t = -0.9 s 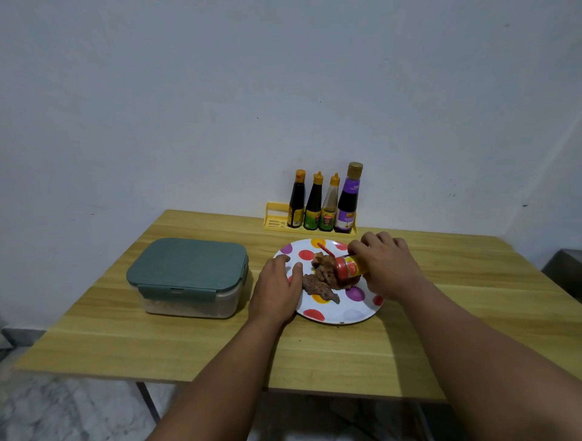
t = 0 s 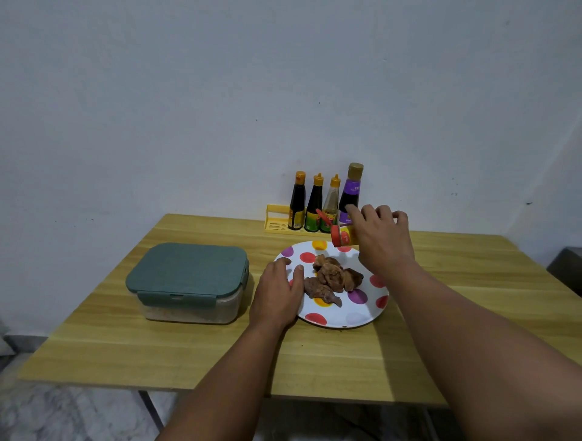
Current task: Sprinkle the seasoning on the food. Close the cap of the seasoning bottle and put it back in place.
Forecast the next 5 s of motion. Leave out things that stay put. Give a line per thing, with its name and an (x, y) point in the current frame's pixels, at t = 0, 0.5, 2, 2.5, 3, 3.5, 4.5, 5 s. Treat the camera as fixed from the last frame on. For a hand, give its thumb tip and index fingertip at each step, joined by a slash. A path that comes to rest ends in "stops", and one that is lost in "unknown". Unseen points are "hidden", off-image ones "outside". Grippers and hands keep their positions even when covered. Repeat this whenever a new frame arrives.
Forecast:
yellow seasoning bottle with red flip cap: (351, 235) (350, 242) (336, 245) (359, 187) (370, 185) (350, 195) (331, 176) (301, 176)
left hand: (297, 264)/(288, 259) (296, 264)/(287, 258) (296, 262)/(287, 256) (301, 267)/(289, 257) (311, 215)/(310, 221) (348, 135)/(347, 138) (340, 155)/(340, 129) (306, 165)/(304, 142)
right hand: (368, 250)/(354, 211) (371, 258)/(352, 225) (347, 258)/(337, 227) (344, 198)/(359, 175) (361, 183)/(368, 166) (342, 194)/(345, 176) (325, 172)/(327, 156) (296, 181)/(298, 163)

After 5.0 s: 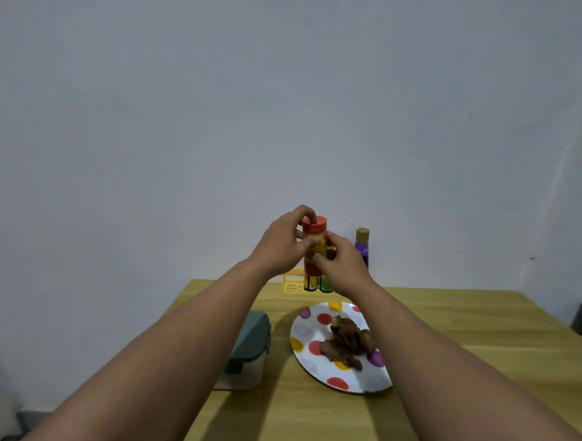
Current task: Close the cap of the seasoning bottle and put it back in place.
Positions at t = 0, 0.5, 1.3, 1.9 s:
yellow seasoning bottle with red flip cap: (315, 246) (302, 258) (295, 269) (297, 270)
left hand: (318, 237)/(316, 219) (305, 257)/(303, 243) (298, 267)/(296, 254) (298, 265)/(297, 252)
right hand: (311, 251)/(311, 235) (309, 267)/(310, 253) (306, 276)/(303, 264) (308, 280)/(305, 268)

